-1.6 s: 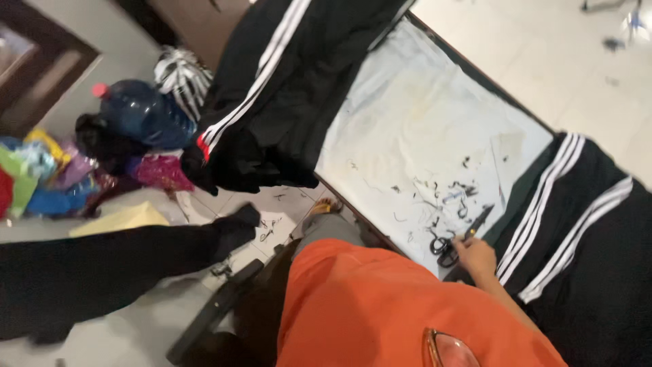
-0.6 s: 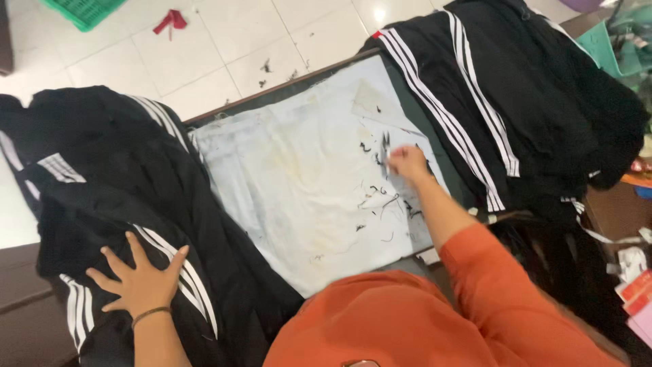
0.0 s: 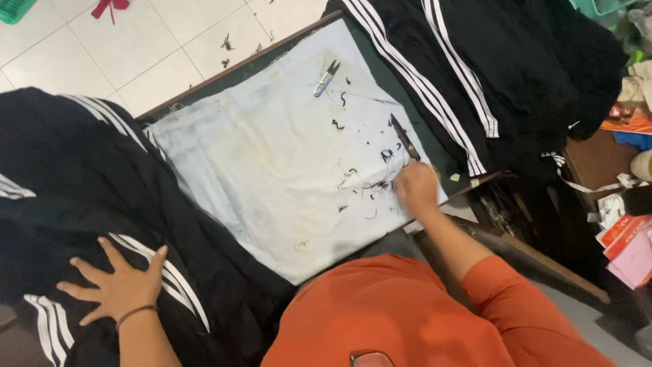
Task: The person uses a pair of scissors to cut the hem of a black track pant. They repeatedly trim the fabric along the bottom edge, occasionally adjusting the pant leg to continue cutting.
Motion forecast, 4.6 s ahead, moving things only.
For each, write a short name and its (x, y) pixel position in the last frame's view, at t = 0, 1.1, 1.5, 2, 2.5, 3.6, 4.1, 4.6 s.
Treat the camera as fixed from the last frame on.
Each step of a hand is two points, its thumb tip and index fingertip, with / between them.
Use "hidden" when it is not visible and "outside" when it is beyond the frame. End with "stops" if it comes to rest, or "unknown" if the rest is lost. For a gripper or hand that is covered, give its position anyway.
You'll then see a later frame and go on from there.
large black tailor scissors: (410, 146) (410, 146) (410, 146) (410, 146) (410, 146) (423, 134) (431, 160) (455, 219)
black track pants with white stripes: (504, 61) (504, 61) (512, 43) (601, 106) (345, 271) (351, 173) (353, 179) (348, 190)
left hand: (164, 246)/(98, 245) (163, 247)/(93, 245) (297, 222)/(277, 204) (499, 160)/(531, 101) (416, 330)/(449, 328) (292, 241)/(285, 224) (300, 245)/(297, 232) (307, 239)/(305, 227)
right hand: (395, 178)/(402, 181) (523, 145)/(526, 151) (545, 93)/(559, 101) (527, 123)/(595, 101) (446, 321)/(509, 231) (429, 144)/(435, 134) (432, 181)/(442, 171) (442, 262)/(440, 239)

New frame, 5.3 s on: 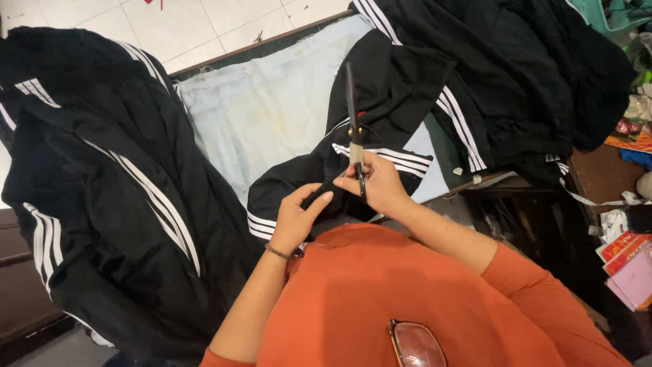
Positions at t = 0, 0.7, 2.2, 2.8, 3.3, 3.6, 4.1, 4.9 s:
large black tailor scissors: (356, 138) (369, 191) (347, 131) (366, 145) (367, 140) (373, 130) (382, 191) (380, 188)
black track pants with white stripes: (351, 143) (353, 135) (354, 135) (362, 133) (345, 135) stops
left hand: (334, 194)/(331, 187) (316, 176)/(316, 171) (331, 200)/(327, 187) (339, 185)/(341, 178) (328, 183)/(328, 177) (328, 182)/(326, 175) (312, 177)/(312, 170) (316, 182)/(313, 175)
right hand: (337, 182)/(351, 172) (370, 232)/(396, 213) (340, 178)/(349, 164) (345, 187)/(358, 173) (338, 180)/(351, 172) (339, 174)/(353, 167) (386, 227)/(407, 204) (399, 212)/(410, 201)

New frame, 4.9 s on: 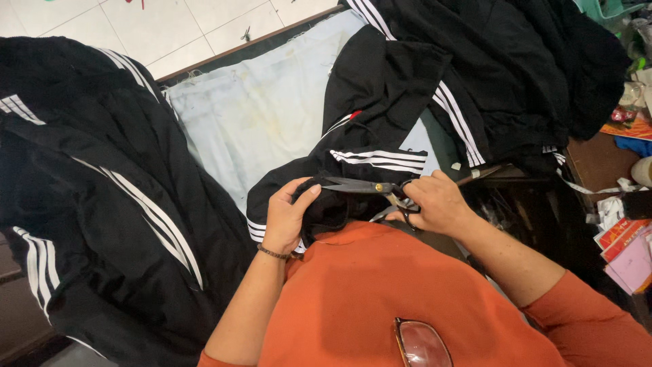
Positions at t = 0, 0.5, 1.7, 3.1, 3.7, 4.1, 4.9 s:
large black tailor scissors: (381, 189) (353, 147) (379, 193) (373, 187) (367, 174) (332, 130) (351, 168)
left hand: (317, 187)/(313, 179) (337, 200)/(336, 190) (309, 186)/(310, 180) (301, 186)/(304, 175) (300, 187)/(303, 176) (316, 212)/(315, 188) (296, 184)/(291, 170)
right hand: (402, 212)/(413, 201) (336, 197)/(351, 180) (401, 225)/(413, 211) (400, 220)/(406, 202) (379, 199)/(396, 190) (327, 184)/(338, 160) (330, 208)/(341, 185)

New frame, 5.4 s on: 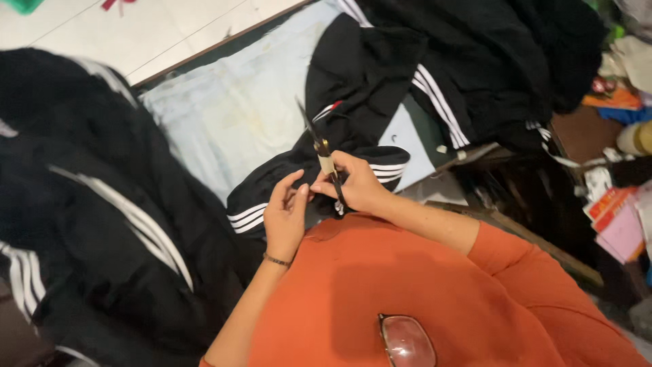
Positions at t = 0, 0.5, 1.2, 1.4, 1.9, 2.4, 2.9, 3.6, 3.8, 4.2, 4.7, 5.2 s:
large black tailor scissors: (323, 151) (379, 151) (386, 201) (386, 208) (382, 197) (360, 196) (342, 155) (383, 209) (384, 212) (392, 195) (360, 170) (422, 122)
black track pants with white stripes: (331, 131) (349, 136) (332, 138) (333, 139) (335, 138) (329, 138) (326, 142) (328, 143) (328, 145) (330, 143) (326, 148) (332, 146)
left hand: (304, 188)/(299, 170) (340, 186)/(337, 169) (313, 191)/(308, 173) (317, 193)/(312, 175) (316, 195)/(308, 177) (287, 196)/(283, 181) (304, 206)/(304, 190) (308, 204)/(310, 186) (312, 208)/(314, 188) (320, 210)/(314, 193) (298, 210)/(296, 204) (278, 207)/(285, 204)
right hand: (312, 189)/(321, 177) (353, 186)/(365, 176) (387, 238)/(408, 217) (390, 243)/(411, 224) (387, 231)/(408, 225) (373, 227)/(388, 210) (326, 198)/(340, 188) (411, 238)/(418, 224) (415, 243)/(420, 228) (386, 230)/(411, 222) (343, 211)/(352, 197) (389, 175)/(404, 162)

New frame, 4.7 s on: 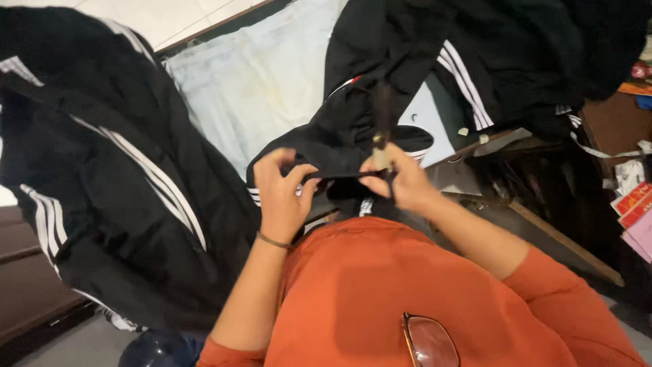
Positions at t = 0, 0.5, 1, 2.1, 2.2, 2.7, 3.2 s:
large black tailor scissors: (381, 143) (450, 93) (404, 100) (377, 97) (382, 93) (367, 123) (393, 103)
black track pants with white stripes: (348, 117) (355, 114) (352, 109) (355, 103) stops
left hand: (316, 178)/(315, 171) (297, 173)/(303, 171) (336, 176)/(334, 167) (337, 157)/(333, 160) (335, 155)/(333, 157) (345, 156)/(345, 157) (329, 149)/(332, 147)
right hand: (360, 184)/(371, 170) (411, 148)/(428, 136) (381, 157)/(395, 144) (360, 151)/(371, 138) (360, 153)/(372, 140) (355, 157)/(365, 146) (373, 155)/(391, 142)

